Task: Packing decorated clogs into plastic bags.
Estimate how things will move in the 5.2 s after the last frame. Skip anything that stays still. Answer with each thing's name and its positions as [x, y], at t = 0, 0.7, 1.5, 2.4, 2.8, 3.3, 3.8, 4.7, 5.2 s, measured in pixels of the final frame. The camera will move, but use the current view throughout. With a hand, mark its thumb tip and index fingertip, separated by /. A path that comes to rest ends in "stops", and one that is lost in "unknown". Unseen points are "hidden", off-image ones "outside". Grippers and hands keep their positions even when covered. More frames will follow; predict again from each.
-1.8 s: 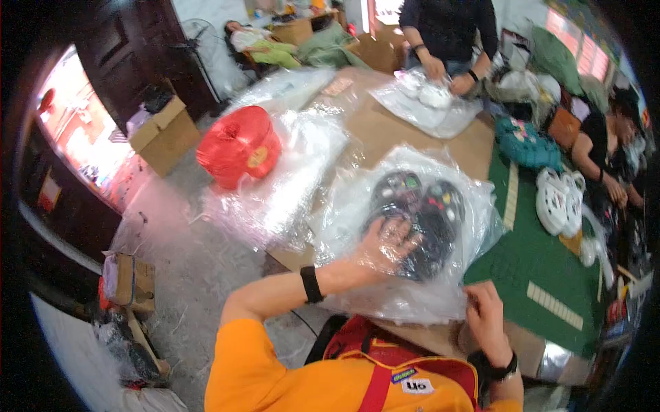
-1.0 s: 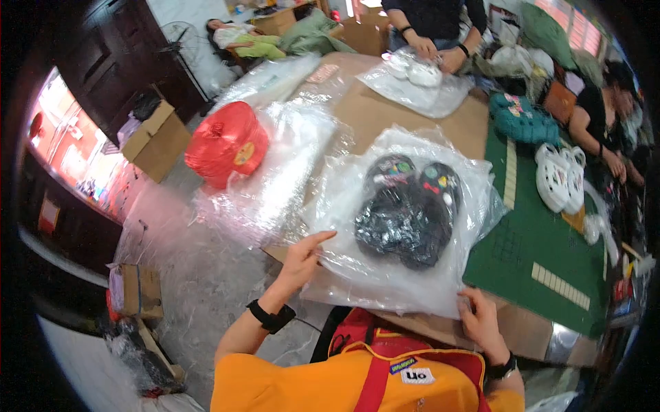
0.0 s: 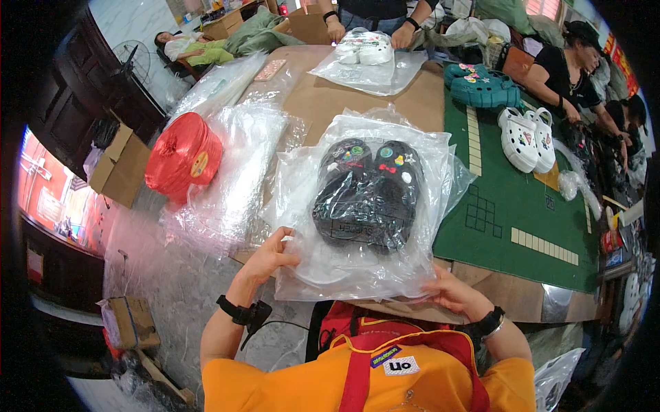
plastic bag containing black clogs: [364, 204] [366, 191] [413, 96] [415, 92] [415, 92] [415, 92] [415, 92] hidden hidden
pair of black clogs with pink charms: hidden hidden [505, 111] [505, 111] [505, 111] [497, 113] [498, 118] [492, 193] [468, 221]
left hand: [300, 253]/[300, 237] [309, 210]/[317, 212] [365, 99]/[372, 102] [388, 188]/[391, 166] [403, 258]/[423, 234] [361, 250]/[370, 220] [365, 255]/[371, 224] [432, 211]/[399, 179] [408, 214]/[389, 191]
right hand: [422, 279]/[411, 265] [399, 244]/[391, 245] [461, 122]/[453, 124] [460, 164]/[457, 157] [434, 191]/[433, 173] [513, 118]/[520, 104] [513, 97]/[517, 98] [542, 226]/[530, 217] [516, 203]/[520, 191]

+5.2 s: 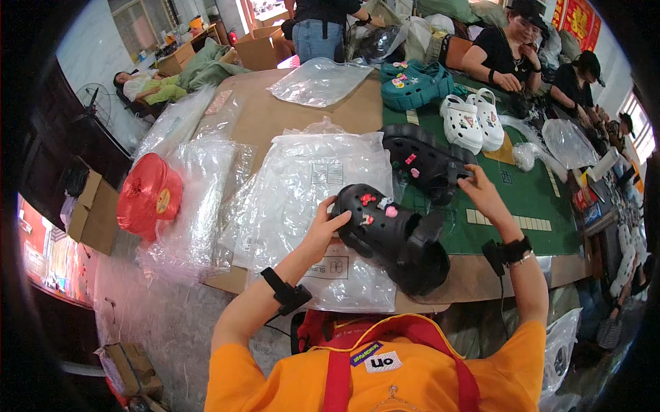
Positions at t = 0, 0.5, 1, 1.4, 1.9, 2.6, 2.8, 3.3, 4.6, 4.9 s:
pair of black clogs with pink charms: [407, 209] [412, 215] [419, 229] [436, 223] stops
left hand: [351, 214]/[334, 197] [360, 203]/[339, 189] [381, 192]/[371, 176] [405, 197]/[400, 172] [337, 287]/[344, 255] [323, 248]/[319, 240] [322, 254]/[319, 238] [312, 269]/[317, 250] [242, 251]/[266, 228] [234, 250]/[259, 225]
right hand: [462, 183]/[465, 171] [478, 164]/[471, 150] [489, 221]/[483, 210] [502, 221]/[499, 211] [463, 257]/[464, 229] [365, 284]/[361, 267] [370, 277]/[364, 266] [367, 263]/[365, 256] [385, 257]/[361, 233] [362, 282]/[342, 261]

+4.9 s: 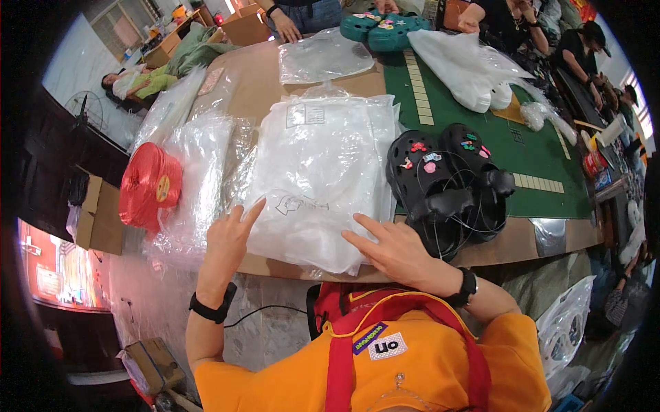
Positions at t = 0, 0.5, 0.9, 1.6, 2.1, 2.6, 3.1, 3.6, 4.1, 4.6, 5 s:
pair of black clogs with pink charms: [449, 187] [449, 187] [439, 196] [441, 184] [418, 152] [196, 257] [200, 266] [232, 254] [329, 256] [307, 256] [309, 255]
clear plastic slipper bag: [320, 183] [316, 177] [304, 175] [304, 175] [304, 175] [304, 175] [308, 175] [333, 148] [301, 140] [308, 146] [306, 148]
left hand: [240, 228]/[263, 198] [323, 257]/[336, 233] [453, 246]/[444, 221] [449, 205]/[433, 207] [349, 197]/[353, 180] [237, 308]/[242, 290] [233, 311]/[237, 292] [243, 296]/[246, 276] [261, 268]/[263, 247] [271, 271]/[269, 253] [272, 270]/[269, 254]
right hand: [378, 250]/[356, 229] [518, 178]/[515, 167] [504, 199]/[492, 190] [493, 209]/[489, 196] [478, 198]/[486, 162] [368, 258]/[349, 249] [367, 263]/[352, 254] [334, 198]/[322, 178] [353, 199]/[336, 165] [374, 195]/[346, 173] [389, 207]/[351, 182]

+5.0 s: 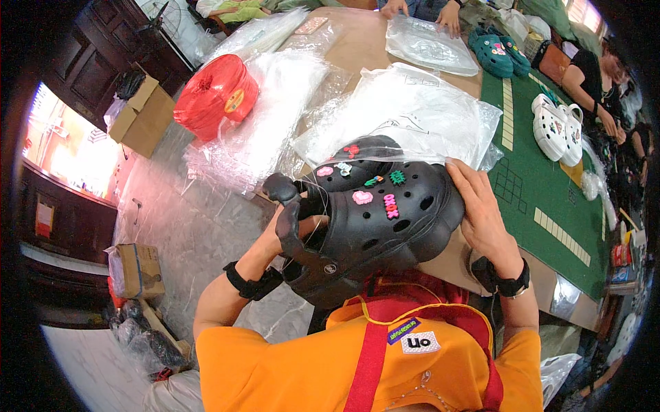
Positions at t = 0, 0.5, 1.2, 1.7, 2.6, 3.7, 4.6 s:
pair of black clogs with pink charms: [366, 218] [370, 223] [373, 197] [409, 197] [411, 199] [409, 201] [401, 219]
clear plastic slipper bag: [402, 118] [410, 121] [411, 132] [437, 142] [432, 141] [437, 142] [421, 175]
left hand: [325, 218]/[329, 202] [340, 224]/[342, 201] [364, 205]/[357, 185] [420, 218]/[411, 186] [365, 213]/[357, 207] [364, 161]/[364, 161] [336, 232]/[334, 228]
right hand: [468, 201]/[450, 162] [464, 208]/[444, 174] [437, 210]/[432, 183] [459, 208]/[459, 199] [451, 229]/[452, 209] [462, 242]/[470, 230] [457, 276]/[464, 279]

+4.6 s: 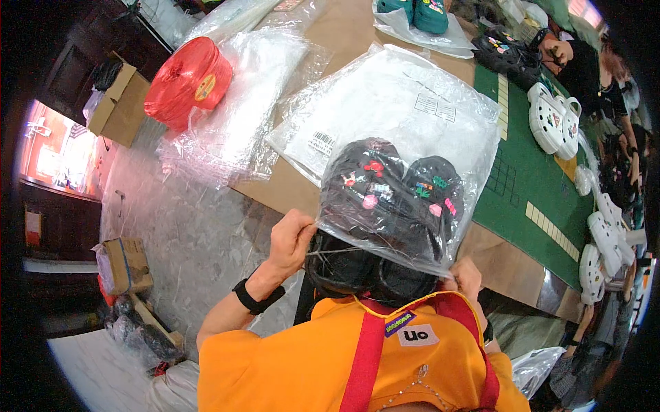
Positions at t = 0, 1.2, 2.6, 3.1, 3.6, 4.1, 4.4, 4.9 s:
pair of black clogs with pink charms: [385, 214] [404, 147] [441, 79] [424, 114] [411, 142] [415, 140] stops
clear plastic slipper bag: [407, 165] [399, 198] [449, 88] [426, 124] [405, 151] stops
left hand: [315, 229]/[313, 226] [277, 138]/[295, 111] outside [305, 106]/[308, 98] [365, 244]/[383, 230] [414, 229]/[432, 213] [378, 185]/[390, 153] [374, 182]/[390, 154]
right hand: [444, 274]/[450, 277] [515, 163]/[514, 161] [615, 69]/[605, 45] [535, 174]/[538, 153] [448, 243]/[452, 224] [438, 248]/[438, 232] [455, 245]/[467, 230] [460, 250]/[463, 239]

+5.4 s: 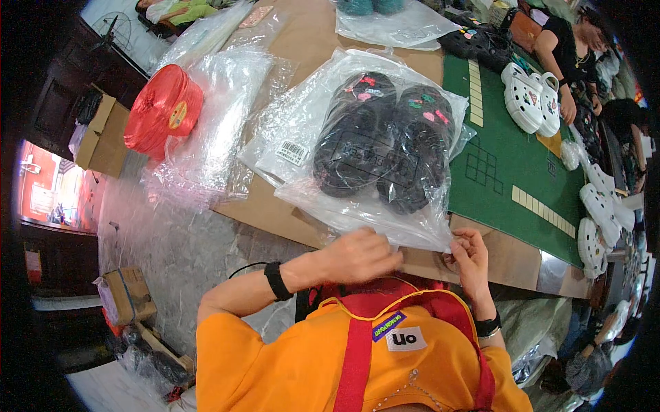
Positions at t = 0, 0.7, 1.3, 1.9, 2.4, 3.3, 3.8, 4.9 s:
pair of black clogs with pink charms: [384, 141] [384, 141] [384, 141] [384, 141] [389, 139] [405, 109] [385, 59] outside
clear plastic slipper bag: [377, 152] [382, 153] [380, 150] [382, 151] [389, 149] [402, 117] [386, 70] outside
left hand: [377, 266]/[390, 258] [403, 253]/[415, 240] [433, 253]/[437, 243] [344, 213]/[346, 208] [320, 152]/[317, 146] [326, 180]/[311, 106] [314, 106]/[290, 82] [353, 187]/[360, 161]
right hand: [453, 241]/[454, 232] [449, 244]/[452, 231] [448, 242]/[447, 232] [462, 236]/[461, 228] [434, 185]/[432, 175] [455, 180]/[442, 158] [441, 115]/[436, 94] [499, 77]/[504, 63]

